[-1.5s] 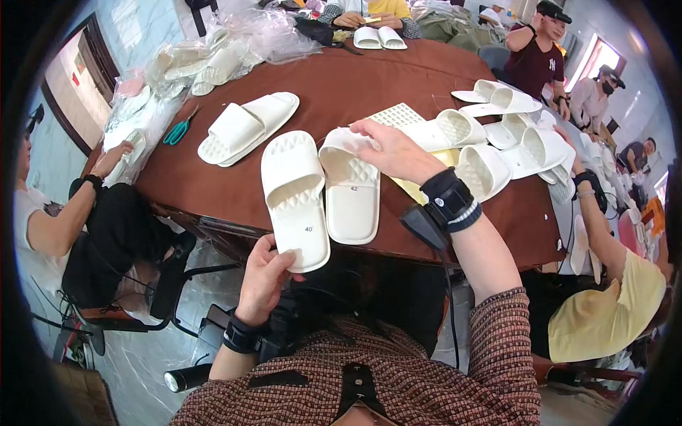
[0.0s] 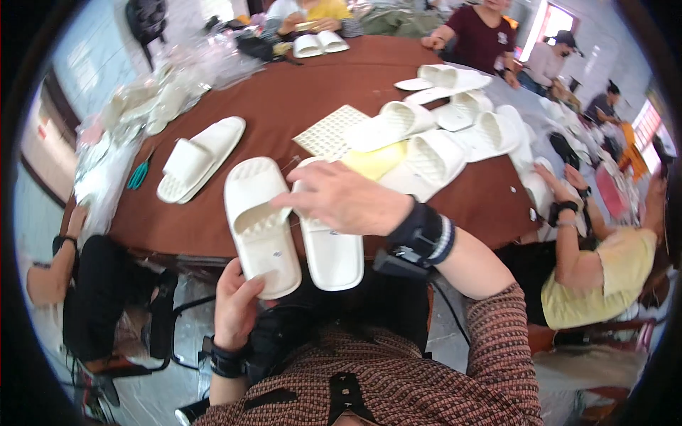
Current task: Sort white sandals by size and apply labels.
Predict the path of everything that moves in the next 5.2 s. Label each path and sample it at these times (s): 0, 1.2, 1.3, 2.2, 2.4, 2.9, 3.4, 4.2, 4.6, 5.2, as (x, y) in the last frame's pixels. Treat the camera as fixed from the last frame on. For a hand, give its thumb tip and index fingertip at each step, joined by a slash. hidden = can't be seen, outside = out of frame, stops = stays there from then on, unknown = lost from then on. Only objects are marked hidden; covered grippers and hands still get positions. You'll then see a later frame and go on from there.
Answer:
white sandal, size 45: (190, 165) (190, 165) (194, 164) (200, 159) (199, 159) (246, 193) (268, 214) (271, 221) (264, 217) (240, 215)
white sandal, size 38: (220, 141) (220, 141) (222, 139) (231, 135) (238, 134) (307, 163) (333, 185) (334, 198) (355, 189) (368, 185)
left hand: (261, 277)/(261, 257) (197, 208)/(191, 198) (180, 190)/(168, 181) (182, 177)/(184, 170) (176, 179)/(175, 167) (200, 217)/(202, 192) (228, 229)/(225, 209) (223, 227)/(224, 213) (196, 225)/(197, 208) (194, 157)/(201, 145)
right hand: (313, 212)/(280, 198) (507, 70)/(488, 48) (501, 90)/(483, 70) (436, 210)/(418, 193) (439, 212)/(422, 196) (374, 200)/(369, 166) (379, 179)/(359, 184) (384, 179)/(365, 191) (411, 164)/(389, 173) (399, 101)/(388, 109)

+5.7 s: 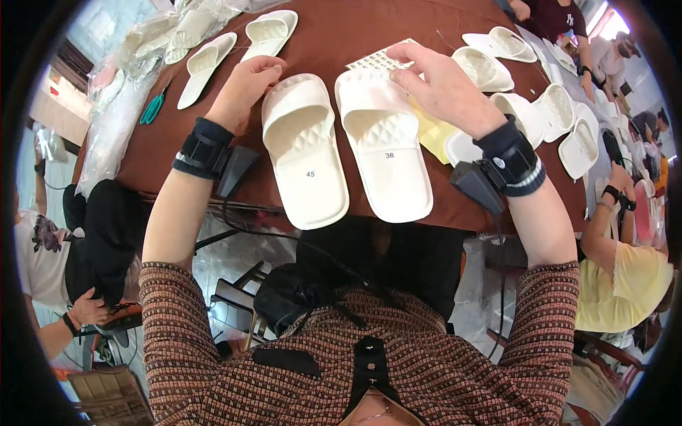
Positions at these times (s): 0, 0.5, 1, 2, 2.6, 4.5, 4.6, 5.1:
white sandal, size 38: (383, 144) (381, 115) stops
left hand: (278, 68)/(284, 66) (226, 66)/(237, 74) (162, 123)/(166, 122) (87, 135)/(90, 130) (100, 143)/(105, 142) (290, 239)/(279, 210) (295, 236)/(284, 205) (318, 228)/(303, 192)
right hand: (397, 71)/(392, 58) (402, 145)/(392, 137) (342, 163)/(336, 156) (326, 172)/(308, 155) (324, 167)/(306, 153) (328, 165)/(312, 151) (327, 166)/(310, 152) (324, 171)/(304, 155)

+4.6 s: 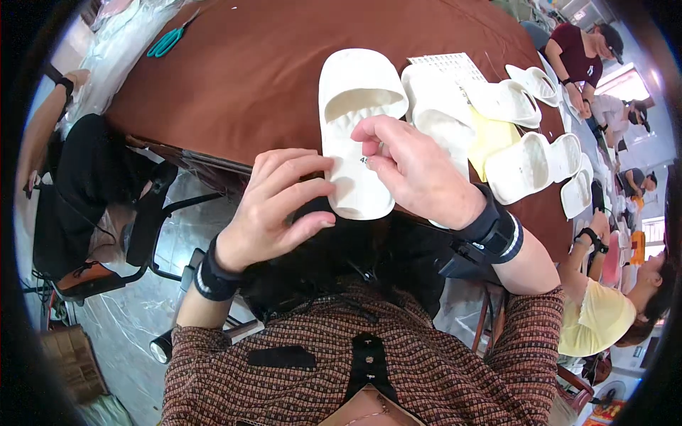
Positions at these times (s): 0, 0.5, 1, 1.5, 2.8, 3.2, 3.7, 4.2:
white sandal, size 45: (357, 130) (357, 130) (357, 130) (357, 130) (365, 130) (369, 127) stops
left hand: (332, 225)/(328, 189) (353, 219)/(345, 177) (359, 219)/(350, 177) (363, 220)/(349, 177) (353, 181)/(349, 160) (357, 159)/(360, 151) (362, 147)/(362, 145) (353, 148)/(355, 145)
right hand: (381, 156)/(367, 136) (374, 159)/(357, 138) (378, 152)/(365, 132) (376, 151)/(359, 135) (392, 186)/(387, 137) (389, 205)/(391, 136) (388, 205)/(391, 138) (383, 211)/(383, 135)

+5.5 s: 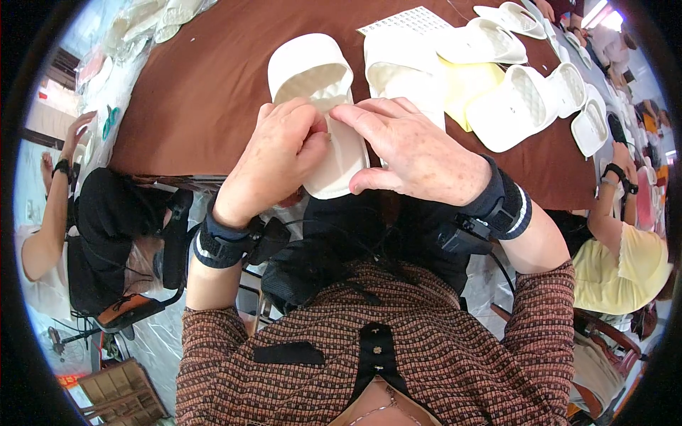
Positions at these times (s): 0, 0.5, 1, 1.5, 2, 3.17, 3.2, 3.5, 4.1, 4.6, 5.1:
white sandal, size 45: (322, 111) (321, 113) (323, 111) (321, 112) (321, 113) (320, 112) (320, 112) (320, 112) (321, 113) (319, 116) (326, 75)
white sandal, size 38: (405, 85) (405, 85) (405, 85) (405, 85) (405, 85) (405, 85) (405, 85) (405, 85) (406, 104) (431, 88) (467, 139)
left hand: (317, 135)/(314, 133) (303, 124)/(299, 120) (306, 123)/(301, 117) (291, 130)/(298, 115) (292, 162)/(310, 137) (291, 165)/(305, 137) (291, 167)/(305, 138) (278, 175)/(290, 157) (314, 174)/(328, 182) (326, 175)/(339, 175) (357, 186)/(362, 171)
right hand: (354, 180)/(342, 113) (355, 182)/(342, 113) (355, 186)/(335, 112) (355, 182)/(342, 115) (354, 181)/(340, 119) (354, 182)/(339, 120) (354, 182)/(339, 119) (355, 182)/(341, 122) (400, 66)/(398, 28) (462, 55)/(454, 29) (550, 151)/(534, 145)

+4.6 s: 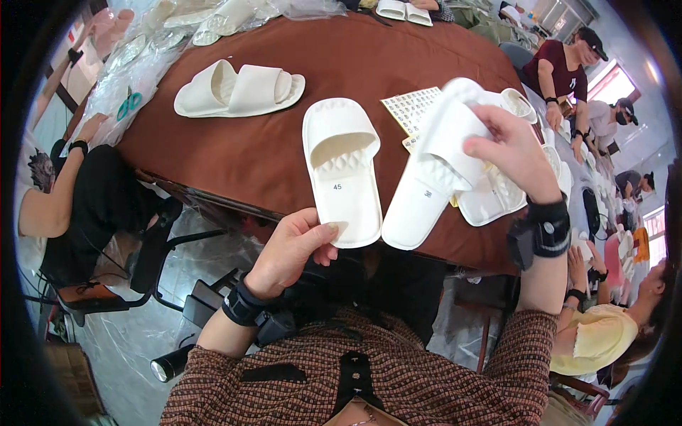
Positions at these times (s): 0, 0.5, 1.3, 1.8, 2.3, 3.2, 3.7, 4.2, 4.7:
white sandal, size 45: (342, 171) (359, 138) (397, 163) (427, 203) (403, 230) (574, 131) (532, 126) stops
white sandal, size 38: (435, 166) (454, 210) (426, 233) (448, 265) (443, 283) (576, 174) (554, 164) stops
white sandal, size 38: (211, 91) (211, 91) (211, 91) (211, 91) (211, 91) (211, 91) (211, 91) (224, 85) (279, 101)
white sandal, size 40: (260, 91) (260, 91) (260, 91) (260, 91) (260, 91) (260, 91) (260, 91) (261, 87) (330, 111)
left hand: (335, 222)/(343, 225) (361, 237)/(365, 225) (393, 273)/(398, 259) (380, 210)/(378, 152) (378, 214)/(389, 176) (342, 213)/(348, 176) (230, 116)/(225, 95) (222, 82)/(205, 77) (259, 97)/(248, 70)
right hand: (466, 144)/(464, 118) (521, 226)/(508, 221) (461, 282)/(446, 272) (472, 298)/(463, 291) (458, 301)/(449, 301) (581, 191)/(576, 187) (536, 213)/(540, 194) (508, 213)/(509, 196) (519, 222)/(521, 202)

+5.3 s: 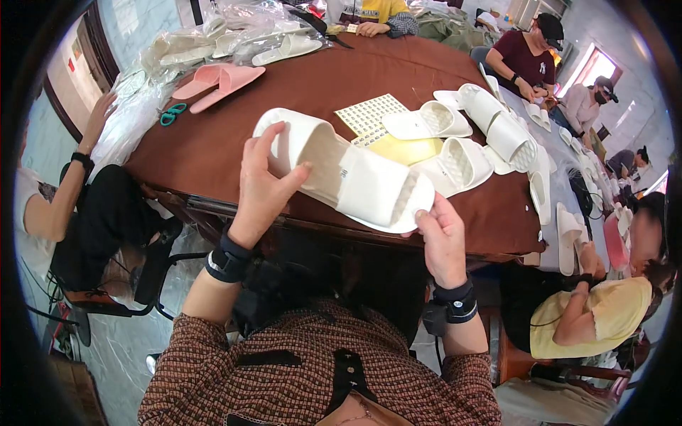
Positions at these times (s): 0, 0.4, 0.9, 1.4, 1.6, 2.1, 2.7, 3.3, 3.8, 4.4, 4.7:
white sandal, size 38: (309, 154) (294, 153) (302, 148) (301, 167) stops
white sandal, size 40: (371, 190) (417, 205) (415, 181) (375, 161) (365, 167) (355, 170) stops
left hand: (301, 168)/(283, 127) (269, 155)/(257, 112) (278, 150)/(296, 106) (296, 194)/(286, 147) (301, 213)/(287, 159) (301, 217)/(288, 174) (327, 227)/(337, 202) (338, 231)/(346, 212) unknown
right hand: (417, 212)/(413, 186) (487, 193)/(483, 173) (462, 126)/(451, 116) (401, 91)/(391, 90) (386, 94)/(384, 90) (371, 172)/(362, 163) (365, 181)/(353, 167) (365, 185)/(347, 169) (367, 184)/(347, 166) (365, 184)/(348, 166) (357, 181)/(346, 164)

